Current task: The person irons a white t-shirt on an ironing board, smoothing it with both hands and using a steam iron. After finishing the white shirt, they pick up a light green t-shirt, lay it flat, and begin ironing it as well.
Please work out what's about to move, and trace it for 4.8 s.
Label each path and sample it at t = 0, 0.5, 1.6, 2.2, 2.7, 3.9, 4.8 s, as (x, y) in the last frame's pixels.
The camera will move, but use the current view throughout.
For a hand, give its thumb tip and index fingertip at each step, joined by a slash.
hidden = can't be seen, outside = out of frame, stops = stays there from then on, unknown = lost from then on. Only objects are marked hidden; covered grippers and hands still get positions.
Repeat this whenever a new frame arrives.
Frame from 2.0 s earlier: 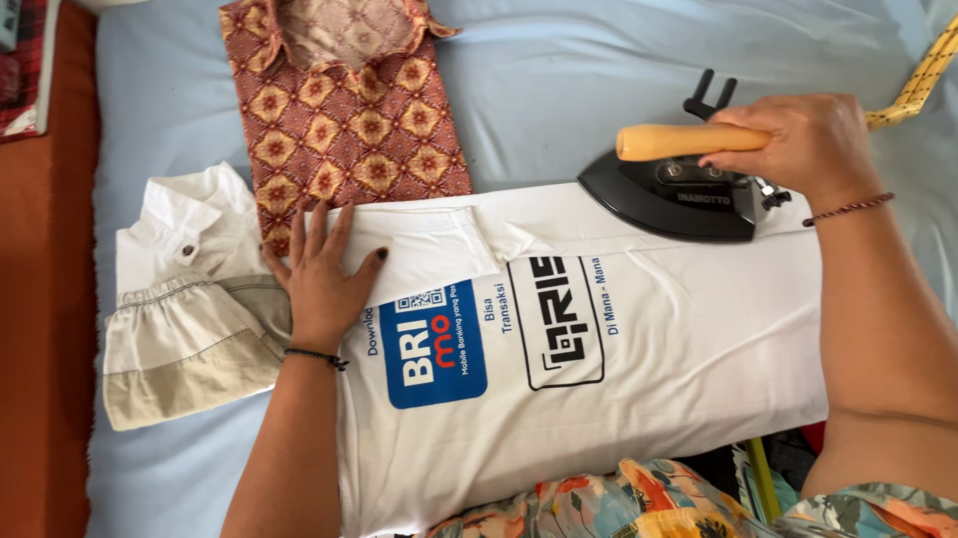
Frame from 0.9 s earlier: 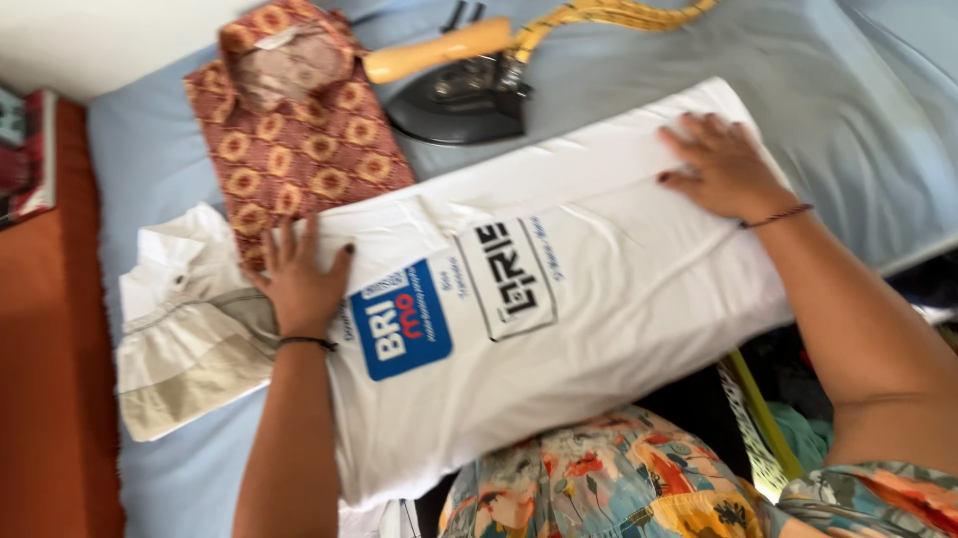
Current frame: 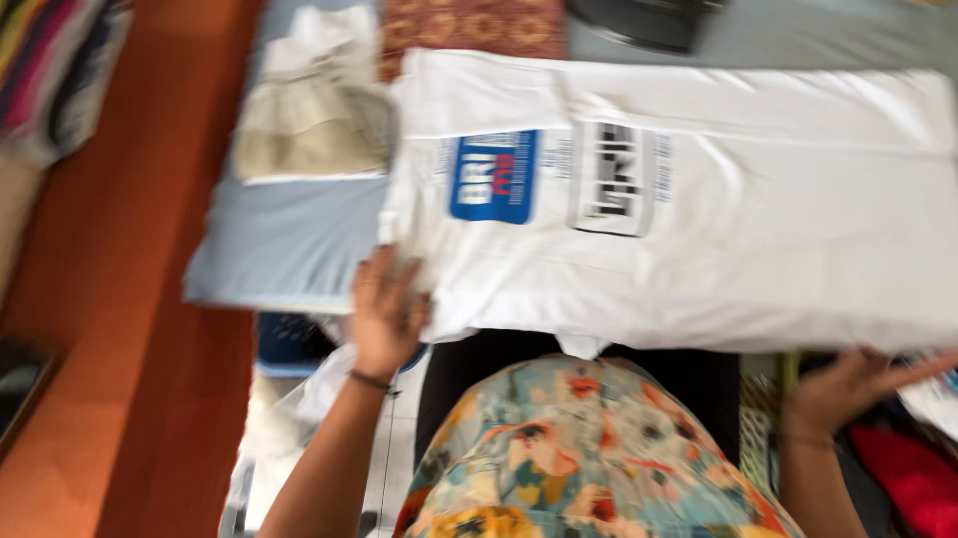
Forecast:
white printed t-shirt: (659, 202) (641, 209) (673, 250) (654, 197) (665, 187) (654, 182) (648, 191)
left hand: (423, 299)/(417, 262) (436, 374)/(389, 330) (305, 363)/(319, 335) (408, 138)/(399, 114) (437, 149)/(418, 106) (418, 167)/(394, 161) (599, 252)/(631, 205)
right hand: (859, 350)/(941, 361) (873, 379)/(872, 359) outside outside (949, 225)/outside (907, 247)/(941, 213) (775, 272)/(804, 211)

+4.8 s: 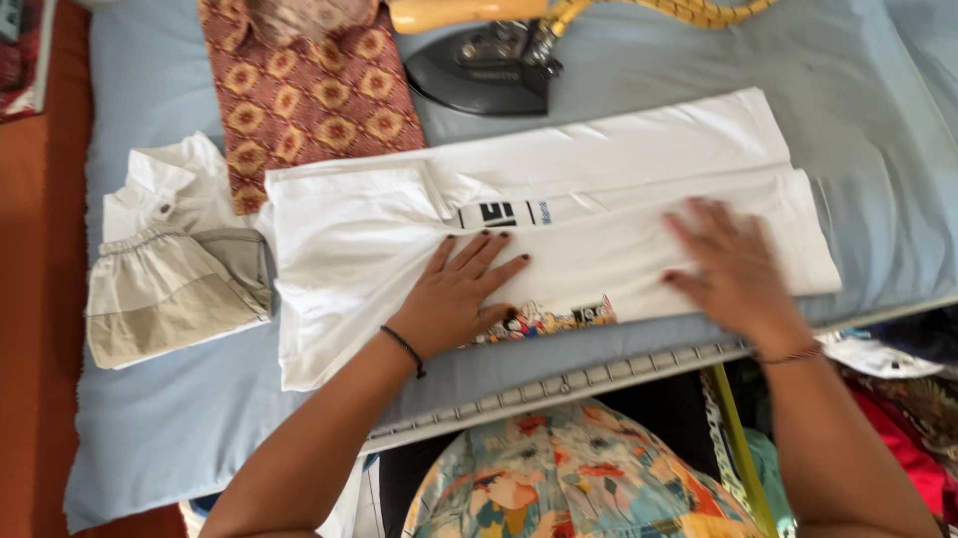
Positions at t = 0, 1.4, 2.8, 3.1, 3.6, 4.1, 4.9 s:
black steam iron with wooden handle: (482, 57) (680, 214) (562, 267) (684, 286) (750, 271) (542, 276) (448, 301)
white printed t-shirt: (546, 232) (546, 232) (546, 232) (546, 232) (546, 232) (546, 232) (500, 221)
left hand: (508, 310)/(523, 257) (499, 302)/(502, 236) (459, 265)/(475, 226) (457, 268)/(476, 226) (456, 269)/(477, 228) (325, 273)/(303, 270) (291, 315)/(282, 322)
right hand: (666, 278)/(672, 217) (720, 170)/(726, 151) (586, 240)/(602, 229) (742, 262)/(737, 243) (801, 256)/(822, 237) (568, 246)/(584, 231) (465, 273)/(479, 257)

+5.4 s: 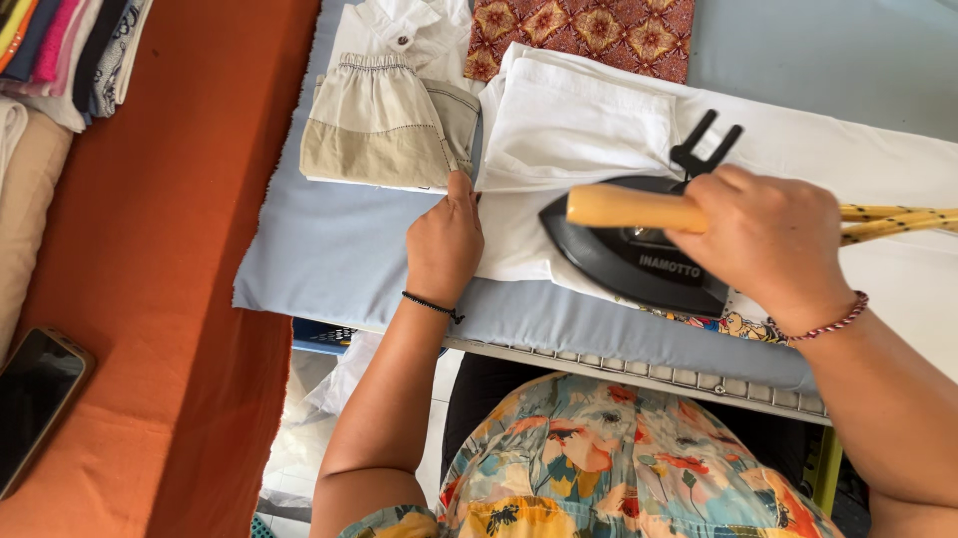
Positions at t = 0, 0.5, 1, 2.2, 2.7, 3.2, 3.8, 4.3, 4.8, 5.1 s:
black steam iron with wooden handle: (636, 239) (595, 242) (630, 278) (618, 259) (621, 231) (606, 174) (575, 131) (608, 215) (605, 130) (622, 180)
white printed t-shirt: (733, 179) (769, 194) (773, 212) (776, 216) (771, 194) (733, 250) (713, 257) (772, 168) (724, 245) (743, 257)
left hand: (474, 194)/(460, 195) (476, 194)/(465, 199) (535, 100)/(536, 88) (571, 63)/(543, 27) (525, 51)/(520, 37) (526, 44)/(522, 36) (520, 46)/(524, 34) (532, 50)/(527, 37) stops
right hand: (671, 226)/(704, 220) (615, 238)/(648, 220) (648, 287)/(678, 258) (642, 267)/(641, 214) (646, 225)/(650, 173) (628, 162)/(626, 110) (591, 106)/(603, 54) (632, 209)/(634, 153) (628, 101)/(638, 60) (646, 166)/(649, 115)

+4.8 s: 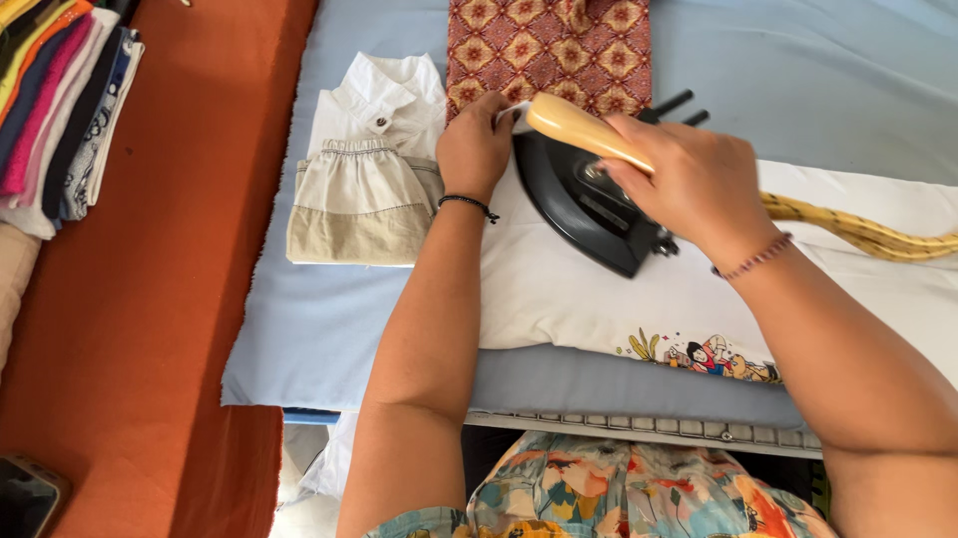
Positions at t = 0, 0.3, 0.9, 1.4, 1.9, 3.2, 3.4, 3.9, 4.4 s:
black steam iron with wooden handle: (588, 191) (611, 236) (638, 283) (616, 199) (597, 198) outside outside (828, 326) (839, 322)
white printed t-shirt: (711, 284) (731, 294) (768, 237) (723, 298) (711, 281) (742, 271) (778, 260) stops
left hand: (510, 112)/(504, 110) (507, 113)/(501, 106) (581, 117)/(579, 115) (541, 112)/(526, 103) (508, 104)/(504, 103) (527, 102)/(516, 70) (626, 243)/(626, 174) (656, 362)/(664, 296) (661, 363)/(667, 292)
right hand: (607, 165)/(611, 128) (631, 222)/(628, 175) (657, 271)/(664, 223) (636, 174)/(650, 130) (610, 174)/(614, 127) outside outside (851, 306)/(883, 299) (883, 305)/(908, 300)

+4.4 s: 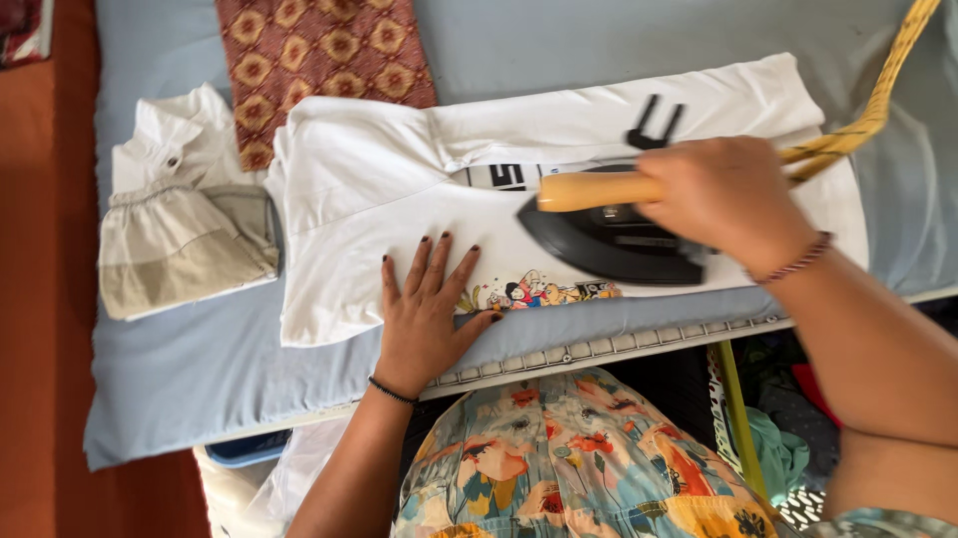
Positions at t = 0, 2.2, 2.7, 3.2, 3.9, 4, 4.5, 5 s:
black steam iron with wooden handle: (614, 227) hidden hidden hidden hidden hidden (872, 100) (872, 100)
white printed t-shirt: (524, 194) (500, 189) (394, 221) (402, 220) (416, 216) (418, 217) (433, 211) (552, 215)
left hand: (493, 315)/(473, 249) (635, 228)/(643, 185) (329, 320)/(322, 301) (314, 303)/(314, 268) (299, 219)/(244, 184) (299, 144)/(232, 113) (297, 137)/(267, 124) (418, 98)/(405, 99)
right hand: (640, 200)/(655, 188) outside (286, 127)/(288, 118) (437, 105)/(431, 105) (510, 82)/(539, 96) (504, 87)/(535, 87) (491, 96)/(517, 90) (644, 103)/(672, 96)

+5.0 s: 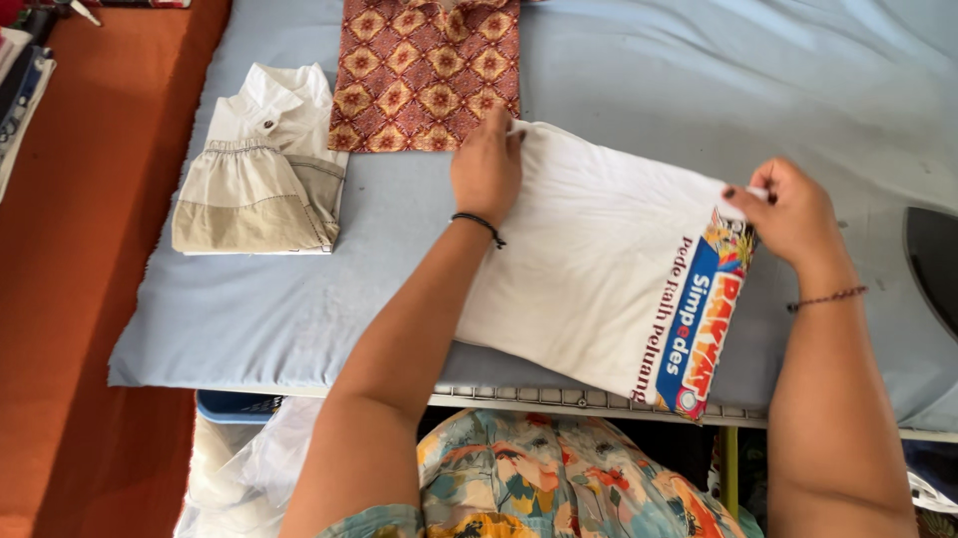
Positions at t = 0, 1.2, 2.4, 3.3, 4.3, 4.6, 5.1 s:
black steam iron with wooden handle: (937, 269) (937, 269) (942, 289) (713, 205) (675, 184) (644, 209) (622, 195)
white printed t-shirt: (606, 269) (586, 256) stops
left hand: (518, 130)/(506, 128) (574, 211)/(571, 159) (627, 375)/(645, 321) (620, 367)/(634, 350) (618, 366)/(632, 351) (617, 364)/(631, 345) (540, 111)/(524, 100)
right hand: (723, 193)/(751, 194) (611, 356)/(610, 273) (945, 295)/outside (731, 237)/(750, 194) (694, 175)/(714, 148) (680, 222)/(683, 180) (665, 220)/(669, 176)

